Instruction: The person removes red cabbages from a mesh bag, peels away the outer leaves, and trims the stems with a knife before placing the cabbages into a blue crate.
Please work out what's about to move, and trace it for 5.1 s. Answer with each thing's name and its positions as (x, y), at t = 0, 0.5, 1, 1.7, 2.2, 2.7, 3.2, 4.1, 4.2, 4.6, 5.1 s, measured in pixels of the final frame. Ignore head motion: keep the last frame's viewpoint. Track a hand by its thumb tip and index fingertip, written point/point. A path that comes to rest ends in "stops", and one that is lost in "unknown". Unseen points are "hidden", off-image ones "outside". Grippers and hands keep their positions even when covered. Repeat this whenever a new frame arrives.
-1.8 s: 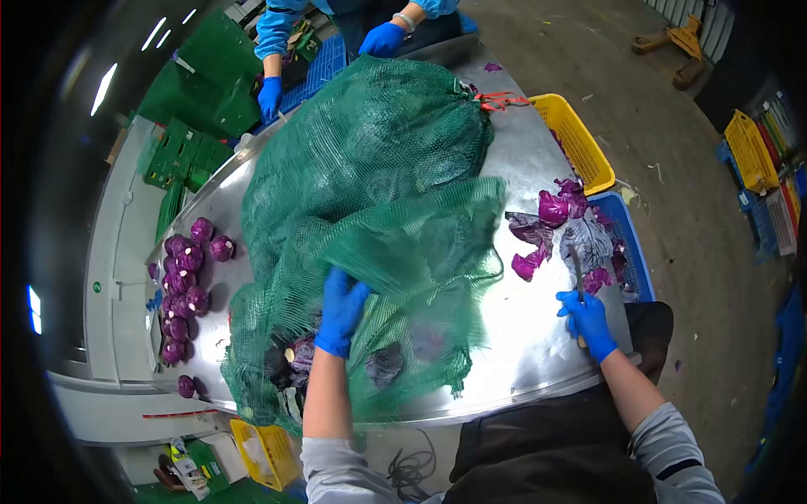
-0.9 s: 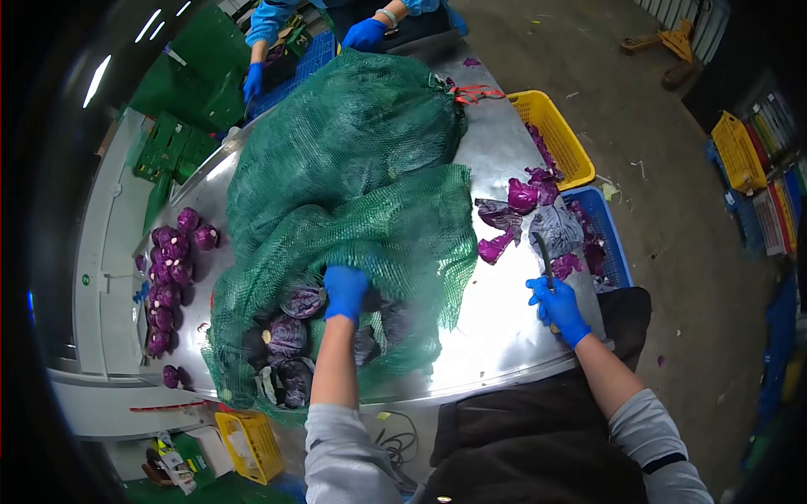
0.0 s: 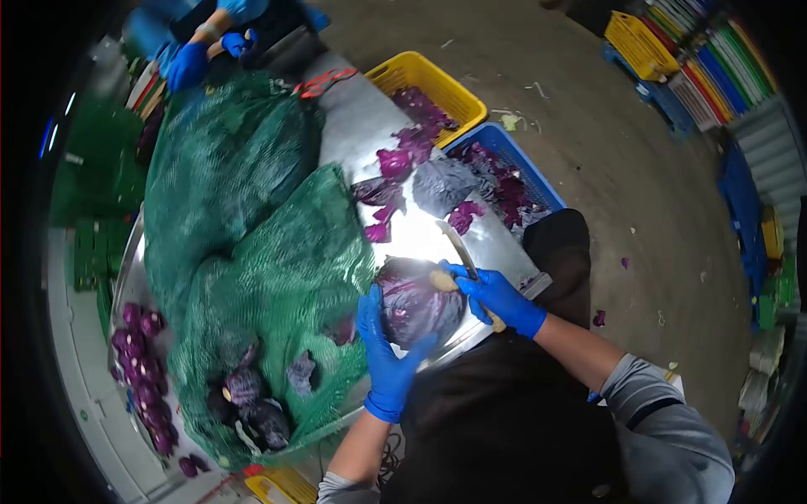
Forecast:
red cabbage: (419, 304) (456, 246) (457, 239) (439, 255) (441, 253) (452, 249) (454, 256) (456, 265) (454, 268) (449, 263) (449, 250)
curved knife: (468, 267) hidden hidden hidden hidden hidden (490, 235) (486, 209) (482, 200) (510, 175) (446, 206)
large grey-blue cabbage leaf: (443, 185) (443, 185) (443, 185) (443, 185) (443, 185) (443, 185) (443, 185) (443, 185) (443, 185) (454, 157) hidden
left hand: (429, 338)/(374, 294) (477, 277)/(419, 223) (478, 266)/(417, 217) (455, 263)/(408, 213) (460, 265)/(406, 219) (400, 228)/(407, 213) (440, 247)/(424, 222) (460, 274)/(422, 234) (455, 283)/(418, 242) (441, 283)/(413, 229) (453, 260)/(409, 217)
right hand: (458, 284)/(444, 273) (502, 266)/(500, 257) (495, 272)/(501, 269) (479, 275)/(480, 263) (480, 273)/(478, 266) (494, 249)/(481, 213) (502, 248)/(475, 220) (502, 221)/(501, 217) (498, 216)/(495, 215) (525, 185)/(524, 183) (460, 235)/(466, 219)

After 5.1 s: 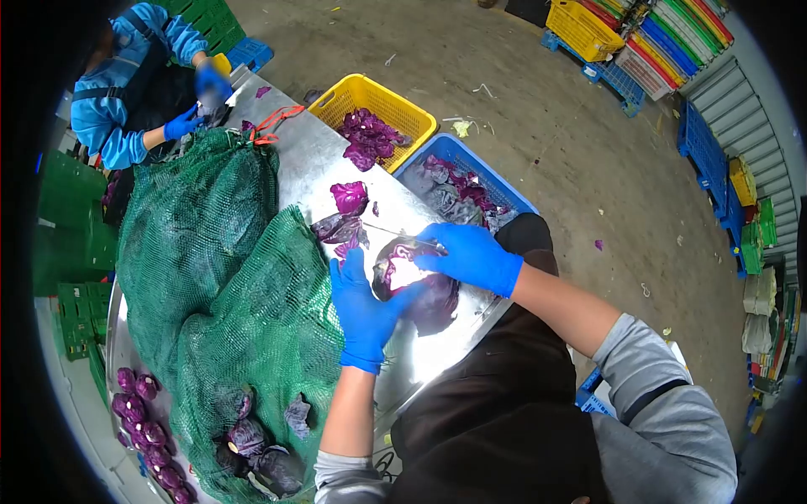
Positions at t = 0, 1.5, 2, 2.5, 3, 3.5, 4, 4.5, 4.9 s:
red cabbage: (414, 280) (410, 268) (413, 265) (406, 272) (393, 281) (402, 275) (411, 273) (401, 270) (399, 261)
curved knife: (403, 237) (414, 257) (425, 257) (437, 257) (463, 243) (402, 242) (416, 197) (411, 238) (411, 265)
left hand: (419, 289)/(369, 253) (445, 286)/(376, 259) (445, 283)/(375, 261) (440, 293)/(370, 268) (424, 298)/(352, 280) (432, 295)/(368, 264) (429, 299)/(376, 253) (425, 296)/(369, 263) (422, 283)/(373, 249)
right hand: (421, 263)/(425, 245) (434, 266)/(447, 259) (430, 240)/(423, 239) (427, 270)/(440, 272) (457, 259)/(466, 266) (418, 256)/(408, 224) (427, 213)/(433, 210) (424, 265)/(426, 222) (437, 273)/(431, 239)

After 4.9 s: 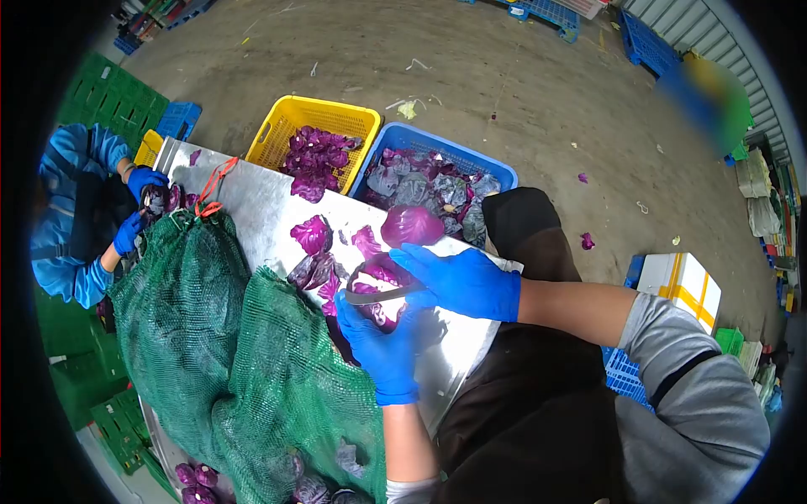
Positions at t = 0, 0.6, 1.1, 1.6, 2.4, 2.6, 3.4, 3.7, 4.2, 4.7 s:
red cabbage: (381, 292) (384, 295) (389, 290) (392, 300) (397, 281) (399, 280) (401, 297) (408, 290) (395, 281) (388, 273)
curved knife: (393, 294) (382, 256) (370, 258) (358, 260) (376, 241) (376, 241) (396, 199) (393, 218) (378, 251) (386, 258)
left hand: (413, 307)/(351, 290) (414, 300)/(339, 287) (412, 302)/(344, 286) (416, 320)/(337, 295) (435, 298)/(351, 286) (439, 298)/(353, 283) (439, 316)/(354, 303) (432, 325)/(355, 271) (416, 300)/(349, 278) (421, 290)/(344, 282)
right hand: (424, 292)/(405, 259) (393, 262)/(393, 255) (373, 247)/(392, 236) (392, 277)/(370, 248) (405, 280)/(398, 242) (410, 272)/(396, 237) (412, 225)/(413, 209) (404, 248)/(391, 211) (409, 279)/(385, 241) (412, 284)/(397, 227)

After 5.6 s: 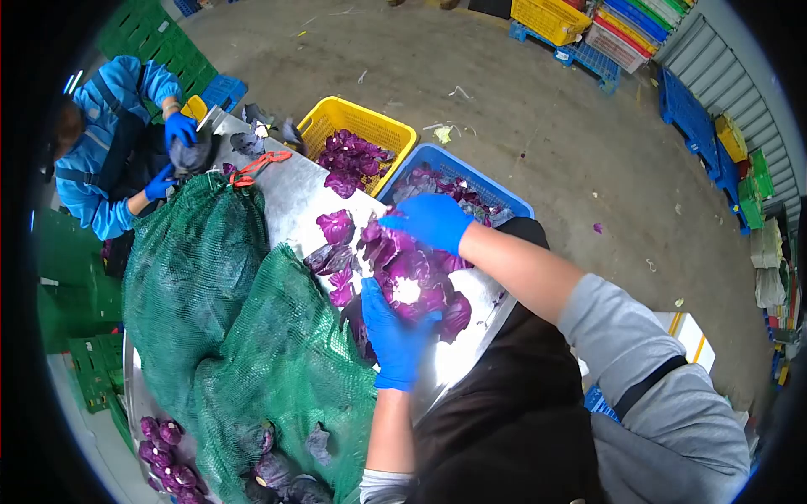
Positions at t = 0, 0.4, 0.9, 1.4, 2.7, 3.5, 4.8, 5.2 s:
red cabbage: (411, 285) (407, 282) (409, 285) (422, 290) (399, 271) (407, 286) (422, 291) (411, 282)
curved knife: (403, 253) (403, 253) (417, 248) (432, 235) (406, 266) (410, 235) (395, 208) (416, 247)
left hand: (438, 315)/(369, 281) (437, 306)/(370, 273) (438, 306)/(374, 271) (420, 317)/(380, 264) (419, 285)/(371, 260) (434, 306)/(370, 281) (444, 318)/(380, 285) (433, 309)/(374, 278)
right hand: (385, 221)/(405, 223) (420, 271)/(422, 224) (442, 266)/(436, 241) (442, 251)/(437, 224) (424, 276)/(423, 226) (412, 259)/(410, 222) (405, 224)/(413, 215) (423, 279)/(425, 247)

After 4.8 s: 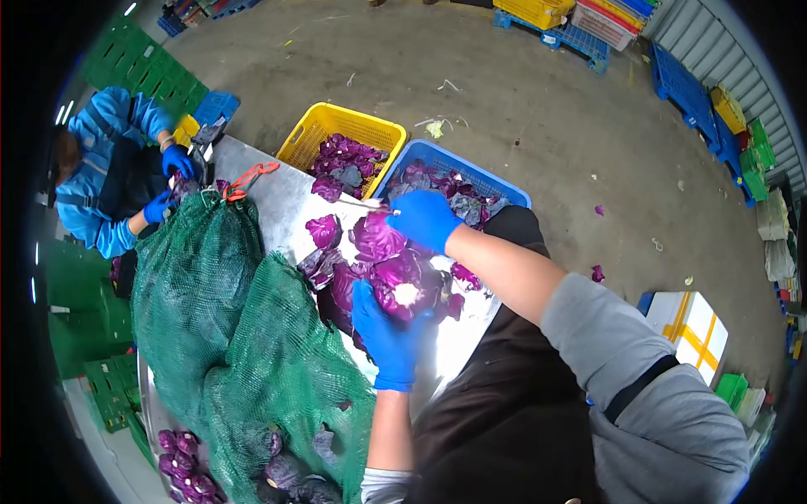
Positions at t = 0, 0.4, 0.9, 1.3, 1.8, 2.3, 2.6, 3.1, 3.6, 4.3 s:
red cabbage: (406, 287) (395, 280) (392, 284) (410, 278) (399, 318) (383, 324) (389, 319) (395, 318) (391, 314) (334, 349)
curved knife: (376, 208) (396, 245) (424, 232) (406, 237) (405, 237) (378, 272) (375, 264) (380, 260) (388, 267) (383, 254)
left hand: (430, 313)/(364, 285) (418, 304)/(358, 278) (416, 309)/(356, 283) (433, 290)/(399, 246) (432, 341)/(402, 308) (435, 334)/(401, 301) (435, 331)/(406, 299) (433, 334)/(401, 290) (421, 334)/(389, 288) (331, 371)/(301, 331)
right hand: (386, 223)/(395, 213) (404, 276)/(407, 244) (437, 257)/(444, 249) (427, 252)/(426, 245) (429, 251)/(432, 245) (392, 282)/(387, 269) (390, 264)/(396, 258) (399, 282)/(391, 257) (407, 284)/(391, 250) (417, 283)/(394, 235)

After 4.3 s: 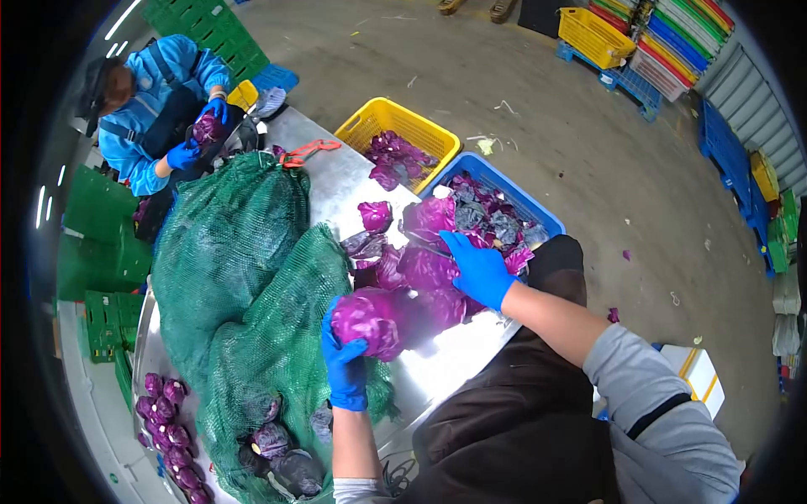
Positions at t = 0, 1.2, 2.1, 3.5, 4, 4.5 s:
red cabbage: (369, 324) (408, 310) (394, 318) (374, 315) (376, 297) (327, 339)
curved knife: (431, 247) (428, 241) (480, 210) (452, 241) (440, 265) (449, 334)
purple cabbage leaf: hidden hidden (462, 238) (474, 221) (474, 221) hidden
left hand: (364, 343)/(339, 301) (396, 321)/(388, 295) (353, 324)/(370, 301) (360, 315)/(390, 290) (320, 358)/(336, 299) (301, 373)/(319, 333)
right hand: (457, 281)/(446, 232) (442, 267)/(443, 255) (478, 232)/(478, 214) (453, 290)/(442, 274) (428, 271)/(425, 289) (442, 347)/(440, 349)

